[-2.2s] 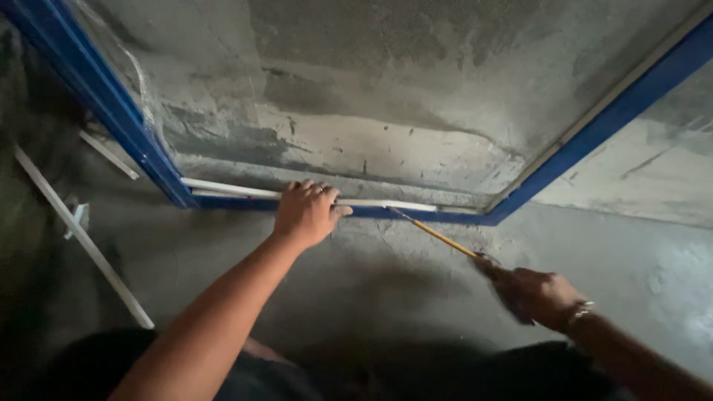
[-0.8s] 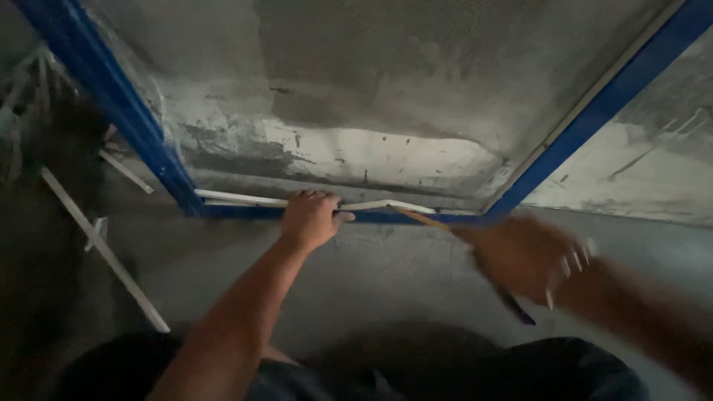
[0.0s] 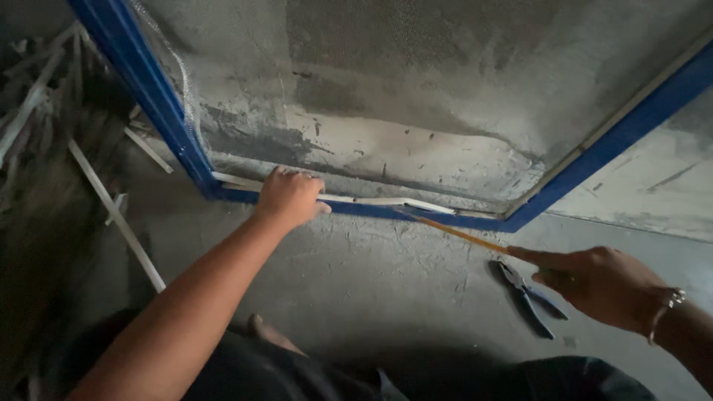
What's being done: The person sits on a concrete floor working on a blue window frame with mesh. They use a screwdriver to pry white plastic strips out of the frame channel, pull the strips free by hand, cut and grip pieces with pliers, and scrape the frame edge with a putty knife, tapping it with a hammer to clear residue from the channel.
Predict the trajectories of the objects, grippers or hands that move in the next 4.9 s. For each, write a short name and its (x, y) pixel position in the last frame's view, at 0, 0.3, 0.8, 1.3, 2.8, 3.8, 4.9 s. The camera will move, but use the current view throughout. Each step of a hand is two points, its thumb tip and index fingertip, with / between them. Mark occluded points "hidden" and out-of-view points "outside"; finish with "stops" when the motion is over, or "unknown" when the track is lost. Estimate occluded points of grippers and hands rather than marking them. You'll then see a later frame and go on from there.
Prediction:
long screwdriver with green handle and yellow shaft: (490, 246) (482, 236) (461, 224) (460, 221) (417, 207) (412, 208) (385, 204)
left hand: (329, 211)/(315, 194) (329, 212)/(317, 193) (327, 216)/(317, 197) (328, 215)/(318, 199) (332, 210)/(325, 187) (286, 197)/(278, 188) (291, 196)/(285, 188)
right hand: (535, 281)/(509, 249) (519, 262)/(501, 243) (503, 250)/(477, 229) (512, 246)/(484, 225) (454, 235)/(430, 214) (461, 230)/(454, 219) (427, 220)/(403, 203)

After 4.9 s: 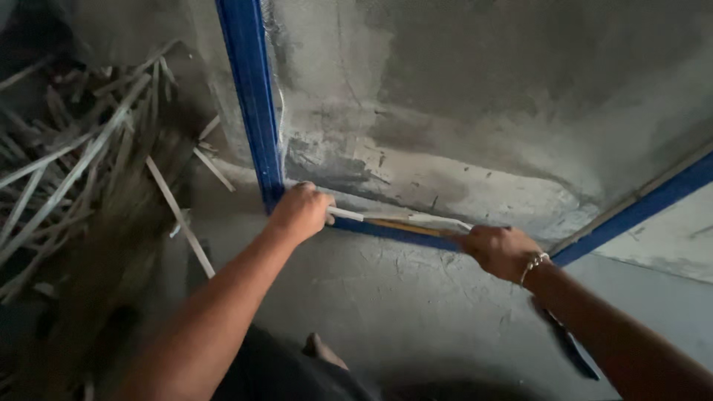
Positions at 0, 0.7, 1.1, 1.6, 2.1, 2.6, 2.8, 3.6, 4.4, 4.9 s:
long screwdriver with green handle and yellow shaft: (423, 231) (422, 238) (423, 237) (431, 236) (415, 237) (409, 227) (414, 230) (389, 190) (552, 221) (660, 232)
straight white plastic strip: (329, 211) (327, 212) (290, 137) (186, 170) stops
blue window frame with mesh: (399, 234) (399, 234) (399, 234) (399, 234) (399, 234) (399, 234) (399, 234) (399, 234) (399, 234) (425, 234)
left hand: (334, 217)/(328, 209) (332, 218)/(326, 212) (313, 150)/(318, 152) (290, 213)/(268, 192) (280, 208)/(260, 195) (285, 205)/(264, 197) (280, 208)/(262, 198) (306, 202)/(286, 193) (316, 221)/(296, 225) (365, 190)/(369, 203)
right hand: (465, 248)/(441, 231) (455, 258)/(435, 239) (458, 259)/(434, 236) (471, 257)/(450, 241) (459, 263)/(447, 245) (449, 248)/(444, 243) (456, 248)/(448, 236) (423, 183)/(438, 188) (573, 273)/(591, 251) (595, 251)/(616, 240)

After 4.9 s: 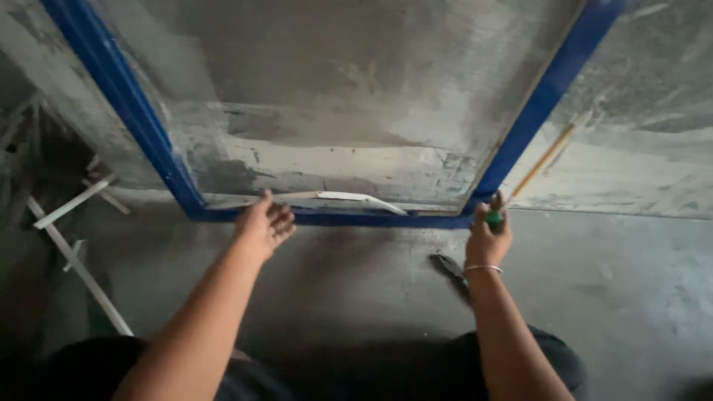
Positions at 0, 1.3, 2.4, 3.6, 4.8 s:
long screwdriver with green handle and yellow shaft: (533, 173) (495, 162) (491, 168) (537, 189) (332, 214)
bent white plastic strip: (321, 195) (421, 150) (431, 195) hidden hidden
left hand: (270, 190)/(279, 202) (429, 179)/(427, 174) (414, 217)/(405, 195) (276, 245)/(247, 209) (284, 217)/(272, 204)
right hand: (486, 202)/(503, 189) (458, 191)/(471, 191) (458, 193)/(473, 190) (469, 200)/(469, 205) (491, 200)/(481, 197)

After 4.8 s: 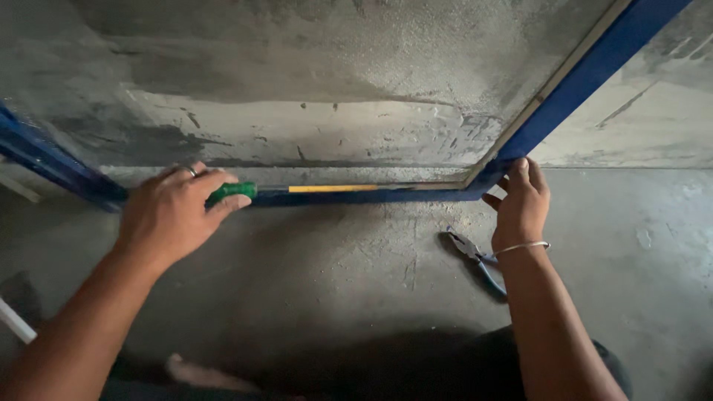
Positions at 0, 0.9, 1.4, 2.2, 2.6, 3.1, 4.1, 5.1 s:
long screwdriver with green handle and yellow shaft: (312, 189) (341, 158) (362, 135) (307, 168) (312, 189) (316, 180) (335, 172) (400, 162)
blue window frame with mesh: (312, 198) (569, 45) (308, 196) (300, 198) (305, 200) (307, 199) (312, 204) (315, 199)
left hand: (247, 200)/(230, 180) (458, 150)/(465, 127) (316, 107)/(308, 86) (239, 172)/(236, 150) (258, 198)/(252, 179) (264, 180)/(263, 163) (276, 174)/(269, 149) (354, 152)/(335, 132)
right hand: (522, 160)/(507, 153) (509, 155)/(497, 143) (493, 152)/(483, 144) (503, 160)/(494, 149) (506, 161)/(498, 149) (502, 158)/(492, 148) (507, 157)/(497, 147) (500, 155)/(490, 145)

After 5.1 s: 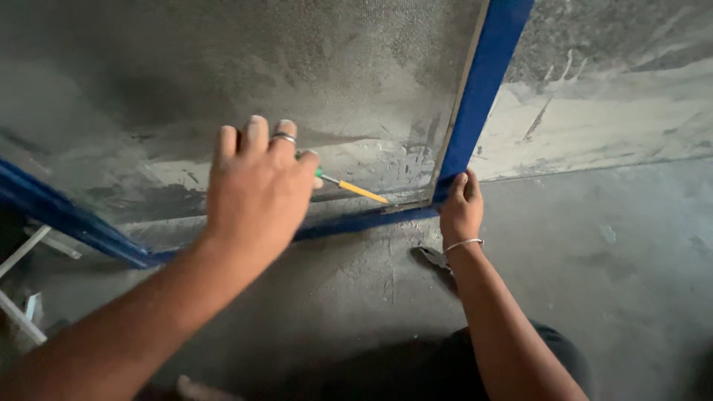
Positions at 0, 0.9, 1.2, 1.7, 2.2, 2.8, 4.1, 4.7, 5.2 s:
long screwdriver with green handle and yellow shaft: (350, 187) (329, 219) (344, 202) (329, 212) (331, 225) (335, 243) (325, 248) (314, 246) (285, 263)
short white plastic strip: (408, 206) (408, 206) (408, 206) (408, 206) (408, 206) (408, 206) (402, 213) (392, 208) (331, 240)
blue window frame with mesh: (306, 232) (299, 235) (303, 238) (301, 237) (300, 236) (293, 245) (290, 246) (290, 250) (295, 243)
left hand: (311, 183)/(296, 170) (285, 232)/(279, 222) (303, 210)/(292, 197) (284, 222)/(284, 207) (287, 243)/(284, 229) (281, 275)/(281, 260) (295, 269)/(276, 236) (271, 266)/(279, 238) (295, 275)/(279, 236)
right hand: (461, 174)/(454, 167) (458, 178)/(458, 171) (462, 176)/(464, 170) (455, 176)/(456, 170) (454, 176)/(453, 169) (447, 176)/(445, 170) (412, 218)/(416, 205) (395, 209)/(397, 195) (347, 241)/(345, 233)

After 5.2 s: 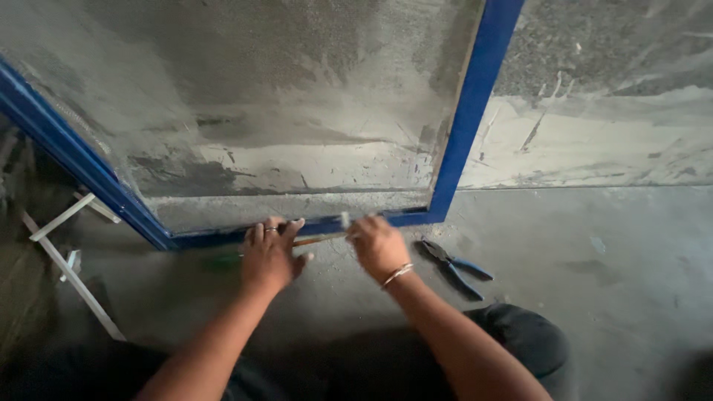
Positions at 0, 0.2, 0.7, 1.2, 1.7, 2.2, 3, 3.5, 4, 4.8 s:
long screwdriver with green handle and yellow shaft: (303, 242) (303, 242) (303, 254) (297, 289) (160, 273) (183, 243) (313, 289) (300, 335) stops
short white plastic strip: (346, 223) (350, 230) (369, 256) (386, 250) (198, 204) hidden hidden hidden hidden hidden
blue window frame with mesh: (312, 227) (309, 229) (302, 234) (302, 234) (302, 234) (302, 234) (302, 234) (301, 238) (298, 236) (307, 235)
left hand: (309, 257)/(299, 220) (299, 244)/(300, 220) (295, 255)/(297, 241) (301, 294)/(302, 289) (162, 287)/(152, 300) (163, 238)/(198, 232) (307, 275)/(301, 274) (342, 255)/(337, 240) (339, 253)/(334, 234) (281, 253)/(270, 238)
right hand: (358, 230)/(357, 223) (350, 240)/(355, 237) (375, 238)/(366, 239) (383, 242)/(381, 247) (417, 225)/(400, 230) (269, 311)/(283, 282) (366, 281)/(376, 276) (397, 251)/(401, 232) (387, 253)/(393, 228) (406, 228)/(415, 223)

